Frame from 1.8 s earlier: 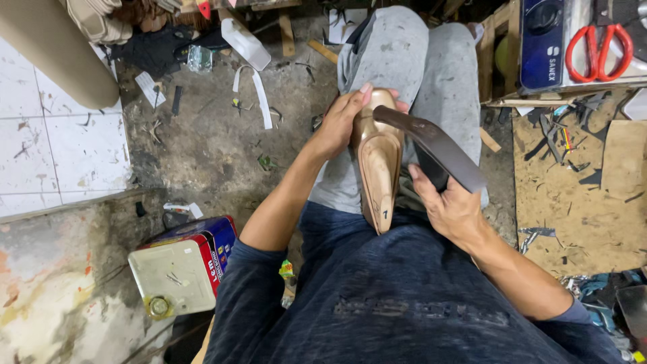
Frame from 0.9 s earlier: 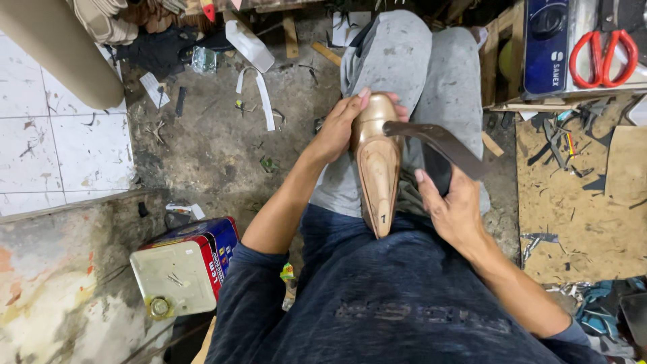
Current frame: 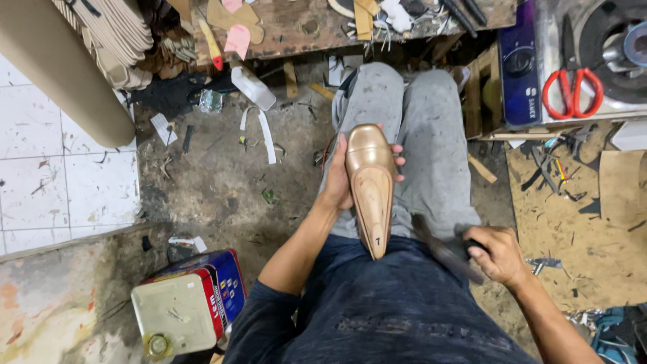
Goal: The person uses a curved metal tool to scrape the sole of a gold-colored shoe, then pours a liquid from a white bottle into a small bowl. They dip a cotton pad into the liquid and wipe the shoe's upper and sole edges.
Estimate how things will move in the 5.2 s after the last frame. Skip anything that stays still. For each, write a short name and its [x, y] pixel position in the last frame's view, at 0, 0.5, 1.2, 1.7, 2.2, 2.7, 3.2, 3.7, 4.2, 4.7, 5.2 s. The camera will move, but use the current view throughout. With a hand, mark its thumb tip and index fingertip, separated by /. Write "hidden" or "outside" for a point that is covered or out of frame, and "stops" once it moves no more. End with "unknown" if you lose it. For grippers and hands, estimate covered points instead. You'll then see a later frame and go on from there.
gold shoe on a wooden last: [371, 188] [419, 159] [422, 153] [411, 143] [399, 152] [402, 151] [402, 150] [412, 146] [414, 149] [399, 155] [398, 155]
curved metal hammer with black handle: [455, 253] [498, 224] stops
left hand: [340, 131]/[384, 123] [390, 111]/[410, 98] [425, 133]/[425, 119] [369, 97]/[436, 91] [348, 78]/[423, 82] [370, 74]/[432, 79] [373, 67]/[431, 84] [391, 84]/[414, 61] [401, 96]/[407, 61] [347, 70]/[419, 86] [353, 72]/[419, 82]
right hand: [464, 248]/[467, 242] [457, 200]/[415, 181] [459, 188]/[414, 184] [394, 221]/[433, 171] [384, 228]/[418, 181] [391, 223]/[424, 180] [389, 223]/[423, 178] [398, 215]/[429, 178] [399, 216]/[430, 179] [397, 226]/[425, 185] [399, 224]/[425, 183]

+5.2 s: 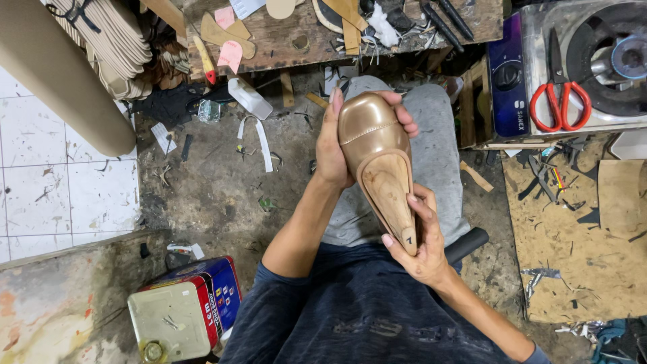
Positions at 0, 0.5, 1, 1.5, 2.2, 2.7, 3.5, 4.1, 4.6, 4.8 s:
gold shoe on a wooden last: [380, 170] [378, 172] [407, 175] [419, 173] [412, 168] [389, 155] [383, 162] stops
left hand: [333, 90]/[397, 99] [336, 94]/[393, 118] [378, 137]/[404, 121] [419, 148]/[423, 134] [396, 147]/[407, 118] [339, 104]/[401, 91] [336, 98]/[391, 85] [342, 101]/[377, 87] [344, 100]/[380, 87] [334, 99]/[394, 98]
right hand: [384, 238]/[408, 198] [386, 240]/[410, 202] [451, 217]/[392, 192] [453, 211]/[396, 202] [450, 217]/[397, 190] [386, 231]/[414, 178] [376, 233]/[405, 186] [372, 233]/[401, 189] [374, 233]/[404, 190] [376, 233]/[406, 189]

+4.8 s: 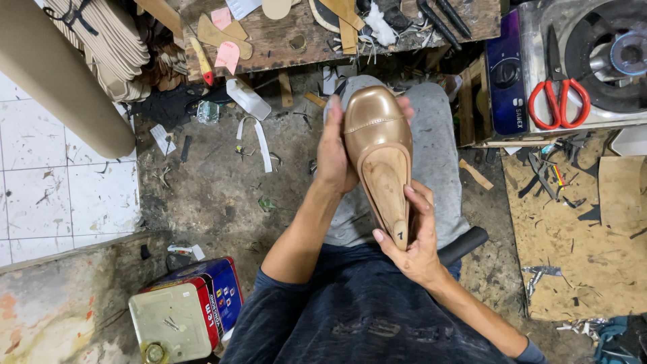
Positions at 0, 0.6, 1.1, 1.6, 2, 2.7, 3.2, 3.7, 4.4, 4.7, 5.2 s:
left hand: [332, 99]/[392, 97] [348, 104]/[410, 111] [383, 133]/[387, 137] [391, 140]/[394, 134] [390, 140]/[394, 128] [387, 136]/[388, 122] [383, 138]/[391, 123] [338, 114]/[394, 103] [339, 111]/[380, 107] [381, 119]/[374, 95] [380, 120]/[372, 83]
right hand: [375, 233]/[406, 188] [376, 230]/[408, 188] [379, 226]/[411, 189] stops

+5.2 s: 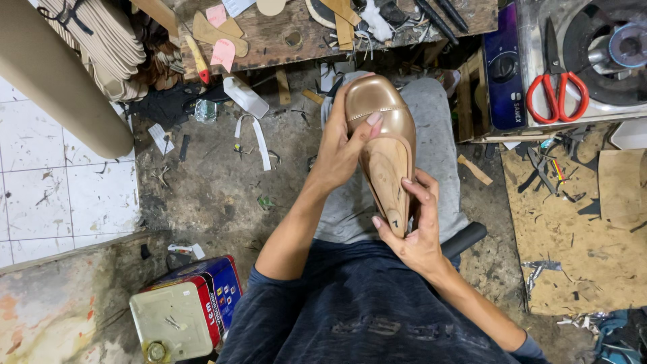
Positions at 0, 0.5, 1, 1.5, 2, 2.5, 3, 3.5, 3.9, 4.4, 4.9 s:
gold shoe on a wooden last: [384, 154] [393, 136] [366, 125] [388, 153] stops
curved metal hammer with black handle: [459, 243] [459, 243] [432, 266] [464, 165] [436, 155] [450, 161] [433, 155] [436, 153] [461, 161] [454, 164] [429, 151]
left hand: [378, 116]/[369, 79] [353, 75]/[381, 49] [337, 56]/[367, 47] [390, 90]/[411, 96] [392, 93]/[405, 100] [394, 94]/[399, 101] [392, 94]/[401, 99] [393, 95]/[402, 104] [392, 94]/[400, 99] [395, 94]/[403, 100] [395, 94]/[404, 104]
right hand: [375, 219]/[405, 181] [399, 206]/[428, 158] [460, 265]/[440, 239] [441, 183]/[447, 178] [420, 168]/[430, 161] [425, 165]/[432, 159] [414, 164]/[422, 155] [420, 169]/[427, 157] [440, 172]/[441, 176] [432, 173]/[433, 177] [415, 164]/[424, 148]

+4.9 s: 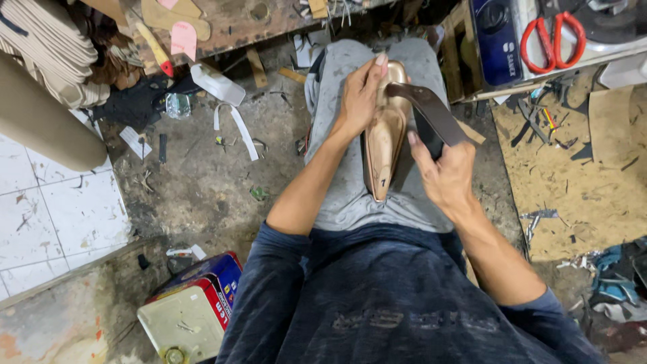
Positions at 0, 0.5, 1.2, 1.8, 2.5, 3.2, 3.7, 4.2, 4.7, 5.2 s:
gold shoe on a wooden last: [385, 129] [385, 135] [386, 135] [386, 136] [387, 134] [387, 134] [382, 134] [385, 97] [406, 106] [411, 116]
curved metal hammer with black handle: [430, 121] [414, 129] [419, 131] [433, 127] [456, 132] [461, 151] [459, 161] [476, 215] stops
left hand: [382, 62]/[391, 72] [385, 66]/[408, 71] [385, 65]/[407, 73] [385, 65]/[406, 73] [385, 65]/[408, 72] [387, 64]/[410, 73] [379, 66]/[402, 68] [355, 23]/[397, 2] [354, 27]/[415, 7] [352, 41]/[404, 14]
right hand: [414, 135]/[421, 118] [404, 146]/[412, 131] [405, 143]/[410, 132] [416, 143]/[424, 121] [427, 144]/[429, 147] [434, 153]/[427, 161] [446, 174]/[439, 182] [428, 190]/[442, 157] [393, 193]/[438, 150] [414, 196]/[424, 140]

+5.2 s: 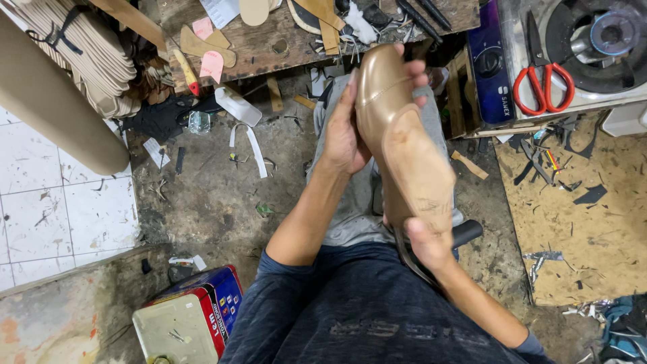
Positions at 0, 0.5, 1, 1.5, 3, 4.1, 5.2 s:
gold shoe on a wooden last: [404, 144] [428, 134] [422, 141] [408, 129] [390, 137] [390, 137] [379, 116]
flat tan strip: hidden hidden hidden hidden [323, 4] [385, 132] [631, 56]
left hand: [352, 74]/[399, 55] [433, 149]/[426, 113] [428, 152]/[428, 125] [396, 130]/[390, 103] [322, 26]/[327, 19] [384, 149]/[379, 140] [337, 103]/[332, 97]
right hand: [403, 219]/[417, 168] [438, 196]/[427, 208] [439, 193]/[422, 205] [456, 186]/[400, 180] [432, 165]/[435, 154] [421, 159]/[419, 155] [634, 54]/[629, 55]

